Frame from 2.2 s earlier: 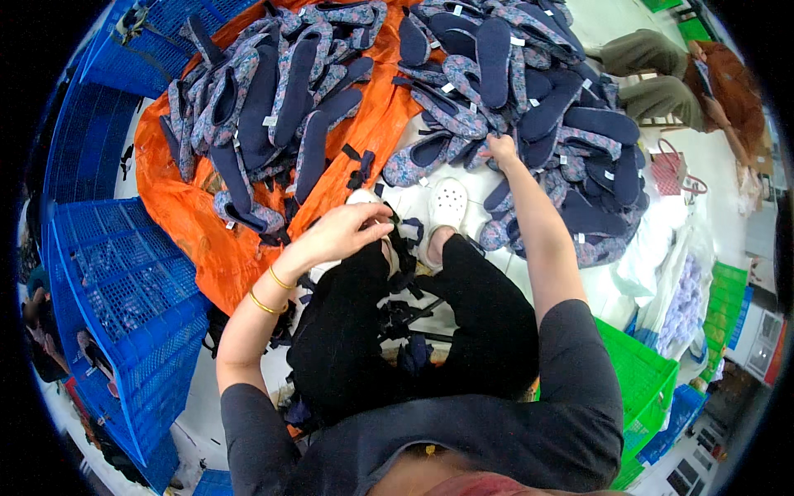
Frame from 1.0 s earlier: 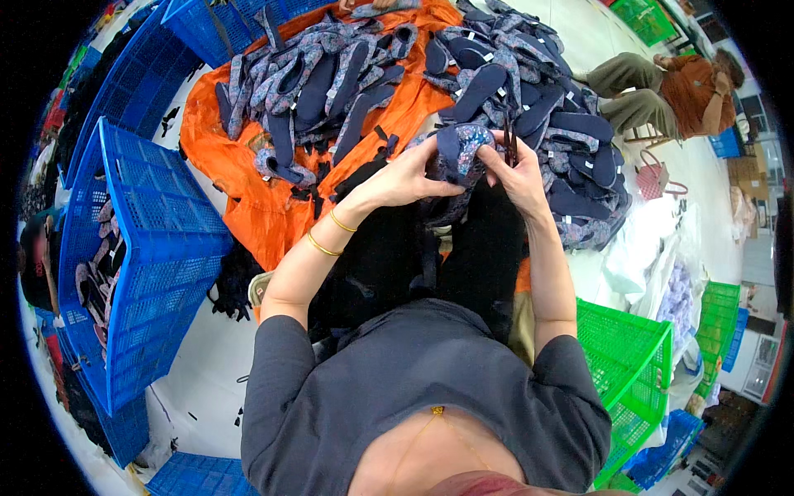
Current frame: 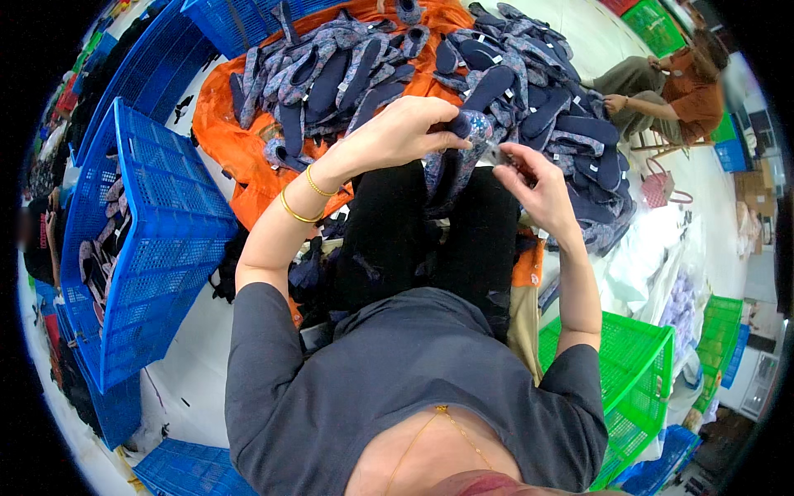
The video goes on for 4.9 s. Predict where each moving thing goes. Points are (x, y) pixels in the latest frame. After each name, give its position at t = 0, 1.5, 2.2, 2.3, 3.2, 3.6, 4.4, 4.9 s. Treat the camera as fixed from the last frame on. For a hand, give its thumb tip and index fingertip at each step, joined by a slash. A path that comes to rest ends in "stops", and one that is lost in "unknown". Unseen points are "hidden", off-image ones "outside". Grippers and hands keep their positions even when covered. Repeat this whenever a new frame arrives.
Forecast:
floral slipper with navy sole: (455, 157) (446, 144) (457, 140) (482, 133) (422, 184) (429, 195) (426, 202) (437, 219)
small dark thread snips: (506, 159) (475, 153) (485, 236) (485, 246) (492, 224) (520, 179) (531, 186) (549, 177)
left hand: (459, 143)/(448, 131) (446, 140)/(448, 130) (442, 174)/(458, 161) (452, 168)/(461, 152) (405, 195)/(439, 192) (412, 212)/(447, 213) (400, 222)/(441, 229) (415, 229)/(443, 236)
right hand: (499, 171)/(504, 152) (464, 156)/(479, 146) (477, 223)/(494, 207) (467, 234)/(482, 223) (470, 216)/(471, 203) (483, 173)/(490, 163) (496, 176)/(503, 165) (523, 165)/(523, 162)

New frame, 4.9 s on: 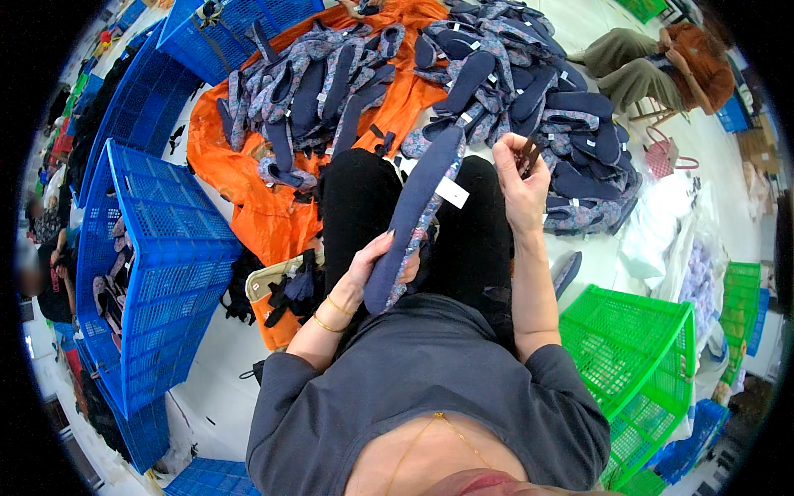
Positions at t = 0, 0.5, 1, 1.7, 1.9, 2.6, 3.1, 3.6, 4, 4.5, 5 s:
floral slipper with navy sole: (416, 218) (418, 212) (422, 217) (450, 177) (415, 100) hidden hidden hidden hidden hidden hidden
floral slipper with navy sole: hidden hidden hidden hidden hidden (510, 188) (509, 182) (471, 85) (430, 121) (439, 155) (434, 199)
small dark thread snips: (527, 157) (483, 194) (480, 174) (526, 152) (553, 144) hidden hidden hidden (467, 210) (503, 182) (492, 198)
left hand: (393, 232)/(425, 235) (395, 231)/(424, 231) (399, 235)/(428, 234) (427, 228)/(416, 192) (398, 153)/(382, 124) (552, 180)/(591, 180) (517, 157)/(543, 161) (471, 134)/(459, 112) (424, 138)/(412, 119) (438, 168)/(442, 143) (434, 197)/(449, 179)
right hand: (497, 149)/(497, 146) (466, 193)/(466, 180) (467, 182)/(477, 162) (496, 148)/(500, 135) (531, 136)/(521, 137) (520, 170)/(521, 174) (499, 161)/(498, 164) (517, 97)/(495, 85) (473, 149)/(454, 143) (482, 180)/(471, 173) (462, 205)/(461, 184)

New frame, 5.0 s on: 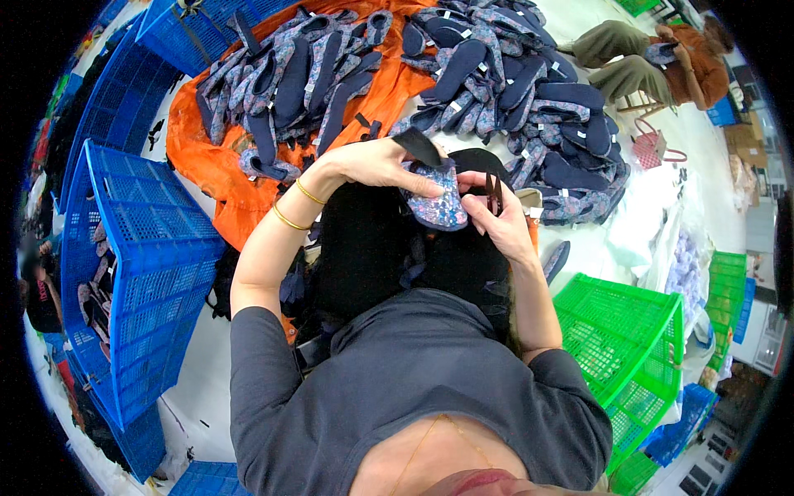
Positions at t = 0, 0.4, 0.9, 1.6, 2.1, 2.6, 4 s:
floral slipper with navy sole: (435, 196) (425, 207) (417, 202) (417, 198) (416, 199) (417, 201) (416, 206)
small dark thread snips: (494, 195) (472, 172) (477, 164) (445, 166) (455, 168) (456, 173) (446, 216)
left hand: (437, 195)/(450, 175) (432, 207)/(429, 177) (406, 174)/(420, 162) (424, 147)/(431, 138) (432, 149)/(438, 140) (431, 150)/(437, 143) (383, 212)/(410, 213)
right hand: (464, 202)/(461, 179) (439, 184)/(443, 171) (459, 159)/(460, 149) (439, 182)/(447, 159) (437, 178)/(440, 157) (434, 184)/(436, 166) (425, 228)/(436, 215)

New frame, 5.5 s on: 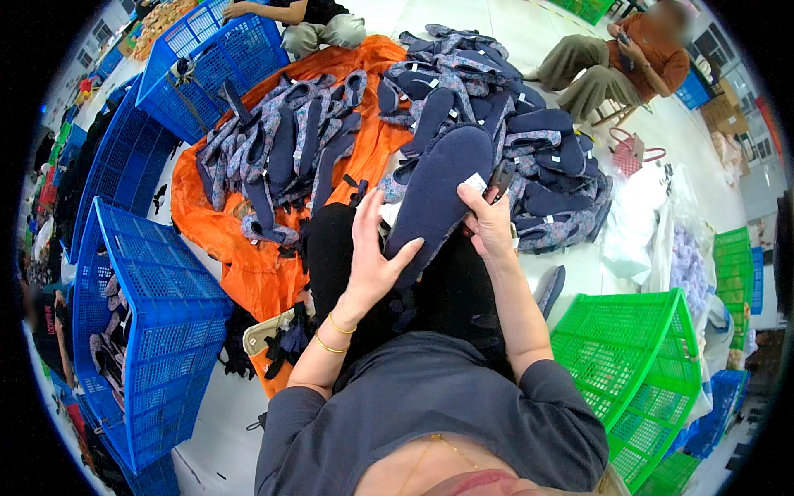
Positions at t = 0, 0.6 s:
floral slipper with navy sole: (439, 198) (424, 203)
left hand: (420, 244)/(383, 194) (401, 265)/(397, 230)

